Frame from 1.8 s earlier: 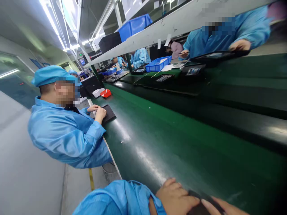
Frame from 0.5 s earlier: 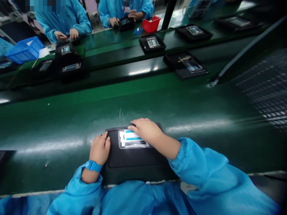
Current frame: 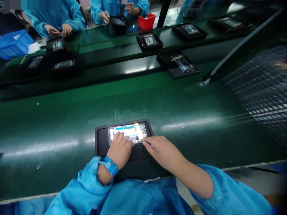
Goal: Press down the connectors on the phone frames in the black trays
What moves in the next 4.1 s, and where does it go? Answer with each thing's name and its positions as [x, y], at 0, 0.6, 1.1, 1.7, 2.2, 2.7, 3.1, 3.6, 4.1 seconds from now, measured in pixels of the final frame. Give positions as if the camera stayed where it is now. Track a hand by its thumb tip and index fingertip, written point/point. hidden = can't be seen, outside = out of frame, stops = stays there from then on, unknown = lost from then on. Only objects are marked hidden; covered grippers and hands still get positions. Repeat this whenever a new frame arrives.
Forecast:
cream-handled pressing tool: hidden hidden [147, 147] [154, 139] [150, 140] [147, 141] [147, 141] [144, 140] [148, 137]
left hand: [133, 145]/[134, 143] [132, 144]/[133, 143] [134, 146]/[137, 144] [136, 144]/[138, 143] [135, 144]/[137, 142] [136, 144]/[138, 142] [136, 145]/[138, 142] [136, 145]/[138, 143] [134, 132]/[136, 128]
right hand: [146, 143]/[142, 141] [142, 152]/[139, 151] [143, 147]/[136, 141] [155, 128]/[153, 124] [152, 137]/[152, 131] [150, 138]/[147, 133] [150, 138]/[147, 134] [141, 135]/[138, 137] [153, 128]/[151, 125]

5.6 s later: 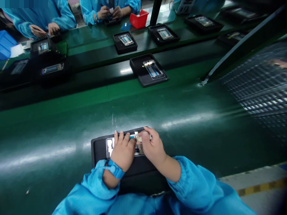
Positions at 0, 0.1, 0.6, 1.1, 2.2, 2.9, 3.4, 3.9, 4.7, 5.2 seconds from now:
black tray with phone frame: [123, 152] [123, 152] [123, 152] [123, 152] [123, 152] [123, 152] [123, 152] [123, 152] [127, 145] [48, 137]
cream-handled pressing tool: [142, 139] [141, 138] [142, 136] [142, 137] [142, 137] [141, 138] [136, 138] [140, 137] [159, 139] [147, 127]
left hand: [133, 143]/[134, 139] [132, 143]/[134, 138] [132, 143]/[133, 139] [132, 143]/[133, 140] [132, 143]/[134, 139] [130, 142]/[132, 139] [128, 141]/[131, 139] [131, 140]/[131, 139] [92, 140]/[92, 140] [41, 154]/[51, 160]
right hand: [143, 133]/[141, 128] [141, 134]/[138, 129] [141, 130]/[137, 128] [143, 129]/[142, 125] [140, 133]/[136, 129] [143, 129]/[141, 126] [135, 134]/[131, 134] [140, 127]/[138, 126] [153, 127]/[156, 126] [142, 115]/[145, 116]

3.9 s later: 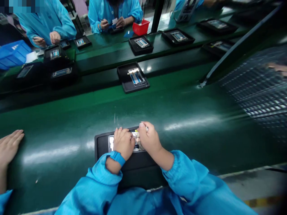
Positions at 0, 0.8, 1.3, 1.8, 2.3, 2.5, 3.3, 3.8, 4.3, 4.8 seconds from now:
black tray with phone frame: [125, 149] [128, 144] [54, 134] outside outside outside outside outside outside hidden
black tray with phone frame: [133, 77] [133, 77] [133, 77] [129, 81] [125, 85] [123, 85] [122, 137] [123, 143] [126, 143] [126, 142]
cream-handled pressing tool: [140, 134] [159, 137] [148, 126] hidden hidden hidden hidden hidden hidden hidden
left hand: [131, 137]/[132, 137] [95, 137]/[95, 137] [50, 147]/[57, 154] [73, 141]/[71, 144] [74, 141]/[73, 142] [72, 141]/[74, 142] [116, 150]/[115, 141] [104, 157]/[105, 150] [119, 150]/[120, 144] [125, 150]/[127, 149]
right hand: [141, 124]/[139, 124] [153, 125]/[156, 125] [142, 114]/[146, 115] unknown

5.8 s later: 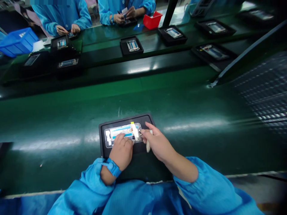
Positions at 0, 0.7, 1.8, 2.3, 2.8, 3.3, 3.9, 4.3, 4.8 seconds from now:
cream-handled pressing tool: [148, 143] [144, 139] [143, 139] [145, 139] [145, 139] [144, 139] [143, 140] [142, 141] [138, 140]
right hand: [143, 129]/[143, 123] [147, 135]/[144, 131] [147, 135]/[146, 130] [149, 133]/[148, 129] [149, 134]/[148, 129] [149, 135]/[148, 130] [147, 137]/[146, 132] [143, 138]/[138, 137] [135, 137]/[132, 136]

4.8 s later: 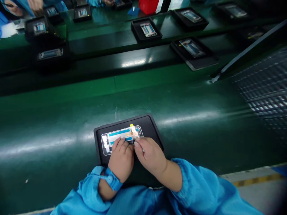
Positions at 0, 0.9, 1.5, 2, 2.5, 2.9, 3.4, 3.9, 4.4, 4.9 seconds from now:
cream-handled pressing tool: [139, 146] [144, 138] [140, 129] [139, 129] [137, 129] stops
left hand: [130, 149]/[134, 146] [129, 135]/[131, 133] [129, 135]/[129, 132] [129, 136]/[129, 132] [127, 137]/[129, 132] [128, 136]/[129, 132] [129, 136]/[129, 132] [126, 138]/[130, 130] [125, 133]/[127, 130] [125, 133]/[128, 130]
right hand: [136, 143]/[132, 141] [150, 125]/[146, 126] [145, 117]/[141, 116] [141, 121]/[139, 117] [132, 126]/[127, 124] [138, 122]/[134, 120] [139, 122]/[136, 118] [123, 130]/[121, 130] [140, 117]/[138, 116] [140, 118]/[138, 117]

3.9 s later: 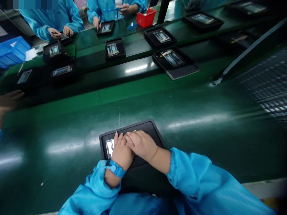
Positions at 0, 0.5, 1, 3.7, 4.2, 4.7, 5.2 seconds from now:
black tray with phone frame: [174, 61] [174, 61] [174, 61] [174, 61] [160, 78] [145, 99] [112, 167]
cream-handled pressing tool: [140, 136] [140, 135] [140, 135] [152, 122] hidden hidden hidden
left hand: [130, 144]/[134, 136] [130, 139]/[131, 136] [130, 139]/[132, 137] [107, 130]/[106, 128] [111, 130]/[109, 126] [113, 131]/[112, 129] [113, 153]/[113, 143]
right hand: [127, 137]/[125, 137] [142, 124]/[141, 123] [142, 125]/[140, 124] [149, 110]/[150, 112] unknown

